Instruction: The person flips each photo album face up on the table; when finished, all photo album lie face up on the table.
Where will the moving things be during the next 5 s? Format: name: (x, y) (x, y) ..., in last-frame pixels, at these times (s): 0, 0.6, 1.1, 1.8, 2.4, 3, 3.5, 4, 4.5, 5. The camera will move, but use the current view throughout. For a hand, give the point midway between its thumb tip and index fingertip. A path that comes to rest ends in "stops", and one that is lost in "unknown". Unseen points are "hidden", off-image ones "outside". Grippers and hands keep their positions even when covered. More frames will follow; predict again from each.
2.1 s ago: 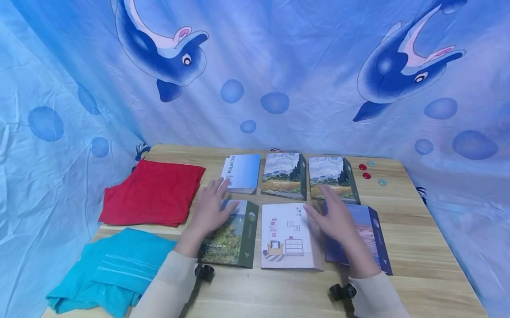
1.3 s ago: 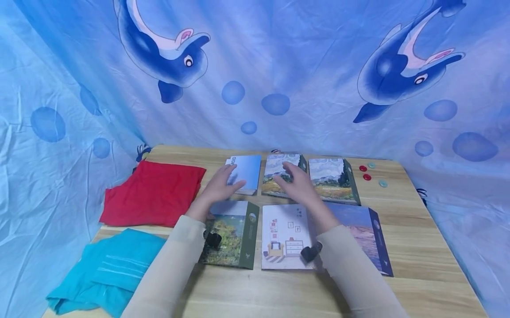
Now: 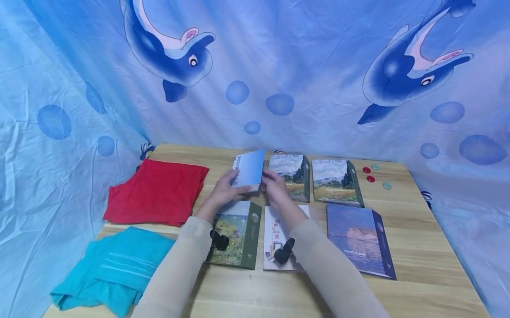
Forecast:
small blue Polaroid album: (249, 170) (250, 162) (239, 167) (242, 173) stops
wheat field painting album: (288, 177) (288, 177) (288, 177) (288, 177) (288, 177) (288, 177) (288, 176) (288, 173) (298, 165) (290, 165)
left hand: (240, 177) (247, 171) (224, 168) (227, 171) (255, 173) (278, 181) (284, 185) (282, 183) (291, 174) (284, 170)
right hand: (258, 174) (251, 171) (247, 177) (258, 174) (280, 168) (306, 170) (301, 179) (302, 176) (306, 167) (296, 166)

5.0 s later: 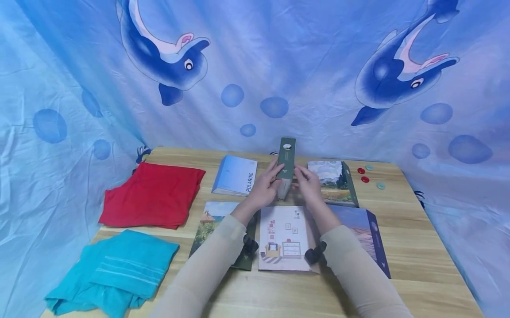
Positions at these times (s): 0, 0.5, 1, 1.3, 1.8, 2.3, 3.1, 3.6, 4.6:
wheat field painting album: (285, 166) (280, 166) (284, 174) stops
wheat field painting album: (331, 182) (331, 182) (331, 182) (331, 182) (331, 182) (331, 182) (332, 181) (336, 175) (330, 169)
left hand: (279, 172) (263, 170) (264, 176) (265, 177) (287, 176) (313, 184) (324, 191) (328, 185) (327, 173)
right hand: (291, 167) (284, 178) (293, 180) (293, 182) (315, 174) (343, 175) (353, 182) (351, 172) (335, 170)

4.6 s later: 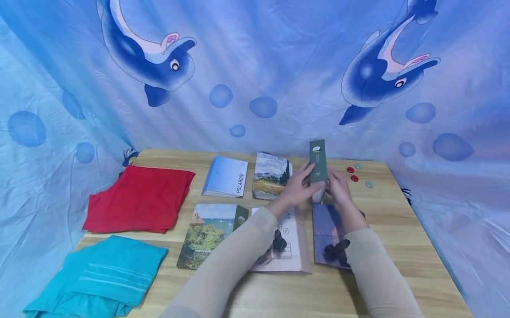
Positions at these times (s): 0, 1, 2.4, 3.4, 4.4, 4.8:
wheat field painting album: (319, 169) (322, 179) stops
green coastal garden album: (213, 237) (213, 237) (213, 237) (217, 238) (229, 230) (237, 227)
left hand: (316, 172) (311, 177) (258, 193) (214, 230) (215, 219) (222, 216)
right hand: (324, 170) (337, 178) (286, 193) (235, 223) (240, 217) (243, 211)

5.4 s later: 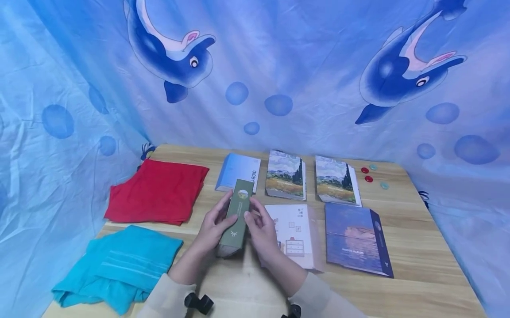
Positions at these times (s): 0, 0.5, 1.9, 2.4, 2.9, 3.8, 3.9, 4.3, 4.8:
green coastal garden album: (236, 220) (226, 218) (226, 223) stops
left hand: (228, 204) (214, 199) (209, 204) (232, 203) (254, 210) (281, 231) (283, 232) unknown
right hand: (243, 206) (236, 207) (249, 212) (278, 203) (306, 202) (306, 225) (307, 225) (309, 223) (303, 216)

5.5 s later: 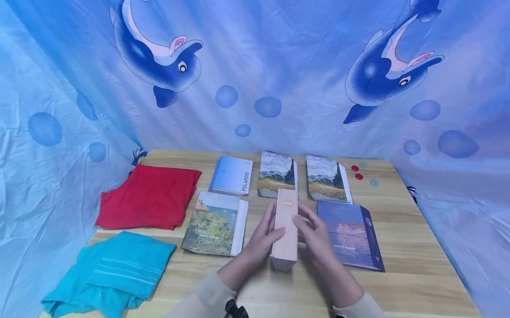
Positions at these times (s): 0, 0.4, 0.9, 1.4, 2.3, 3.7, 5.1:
pale pink illustrated album: (285, 230) (273, 230) (277, 231) (278, 231) (274, 230) stops
purple sea cliff album: (349, 235) (349, 235) (349, 235) (349, 235) (349, 235) (343, 234) (335, 230)
left hand: (276, 215) (264, 214) (258, 217) (256, 218) (305, 214) (331, 238) (323, 222)
right hand: (291, 212) (283, 221) (287, 222) (290, 218) (335, 211) (363, 223) (347, 223)

